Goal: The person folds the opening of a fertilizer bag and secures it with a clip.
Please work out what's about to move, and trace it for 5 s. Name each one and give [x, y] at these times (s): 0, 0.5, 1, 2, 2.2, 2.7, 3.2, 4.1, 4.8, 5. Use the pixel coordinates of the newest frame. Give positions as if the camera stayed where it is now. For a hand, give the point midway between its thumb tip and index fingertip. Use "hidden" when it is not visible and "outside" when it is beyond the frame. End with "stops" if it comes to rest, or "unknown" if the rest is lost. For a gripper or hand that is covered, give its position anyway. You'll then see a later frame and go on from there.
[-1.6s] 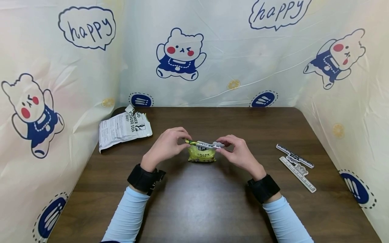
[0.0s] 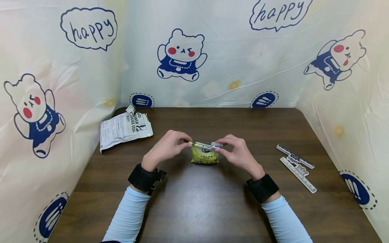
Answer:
small yellow fertilizer bag: [205, 155] [205, 155] [206, 155] [208, 152] [209, 152] [210, 151] [210, 148] [220, 140] [227, 132] [232, 129]
white bag clip: [211, 146] [211, 146] [211, 147] [213, 141] [214, 141] [214, 141] [216, 141] [226, 132] [231, 125] [237, 122]
left hand: [186, 145] [187, 146] [187, 146] [191, 167] [193, 168] [197, 168] [196, 169] [194, 173] stops
right hand: [210, 148] [208, 148] [210, 147] [214, 143] [215, 143] [214, 145] [199, 162] [211, 153] [219, 145] [222, 142]

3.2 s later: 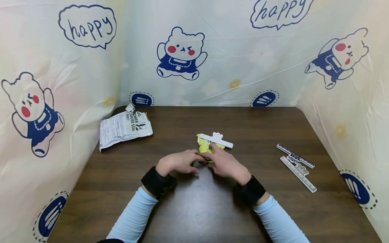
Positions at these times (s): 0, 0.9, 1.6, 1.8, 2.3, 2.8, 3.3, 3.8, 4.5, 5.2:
small yellow fertilizer bag: [210, 147] [220, 139] [228, 131] [232, 129] [237, 127] [243, 122] [250, 119] [254, 117] stops
white bag clip: [216, 140] [226, 131] [231, 124] [237, 121] [237, 119] [245, 115] [254, 114] [258, 111] stops
left hand: [196, 168] [194, 172] [193, 173] [193, 173] [193, 174] [193, 173] [192, 173] [192, 172] [193, 171] [153, 134]
right hand: [199, 161] [210, 152] [219, 144] [222, 141] [226, 141] [230, 135] [235, 131] [240, 128] [220, 151] [220, 152]

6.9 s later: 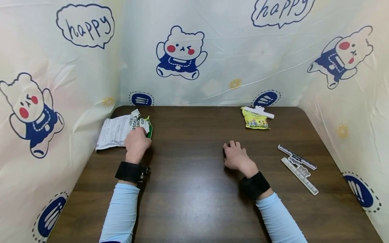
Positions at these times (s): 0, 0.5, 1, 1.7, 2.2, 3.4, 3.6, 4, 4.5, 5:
yellow and green fertilizer bag: [148, 128] [149, 129] [149, 129] [153, 128] [156, 131] [163, 135] [168, 138] [171, 140] [171, 139] [178, 138]
left hand: [141, 139] [140, 135] [144, 139] [150, 139] [155, 139] [168, 148] [173, 153] [174, 153] [177, 150] [181, 153]

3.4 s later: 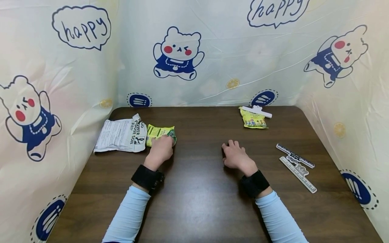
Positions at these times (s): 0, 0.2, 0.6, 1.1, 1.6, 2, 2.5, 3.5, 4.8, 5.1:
yellow and green fertilizer bag: [161, 136] [166, 139] [169, 141] [169, 140] [176, 139] [183, 140] [192, 143] [196, 144] [202, 145] [202, 149]
left hand: [166, 149] [172, 154] [172, 153] [175, 151] [179, 153] [184, 156] [189, 161] [187, 161] [185, 139] [186, 137]
right hand: [217, 153] [217, 153] [217, 153] [217, 153] [217, 153] [217, 153] [207, 148] [206, 154] [209, 139] [207, 139]

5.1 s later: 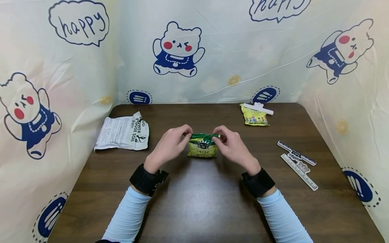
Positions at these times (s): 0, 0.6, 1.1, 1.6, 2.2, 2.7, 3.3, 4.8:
left hand: [186, 135] [188, 139] [188, 140] [187, 139] [188, 139] [192, 136] [197, 142] [195, 144]
right hand: [208, 137] [206, 139] [206, 139] [206, 136] [205, 141] [204, 140] [204, 141] [210, 144]

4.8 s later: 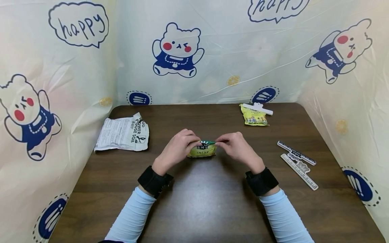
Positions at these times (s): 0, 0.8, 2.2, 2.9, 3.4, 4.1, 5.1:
right hand: [210, 145] [209, 143] [204, 145] stops

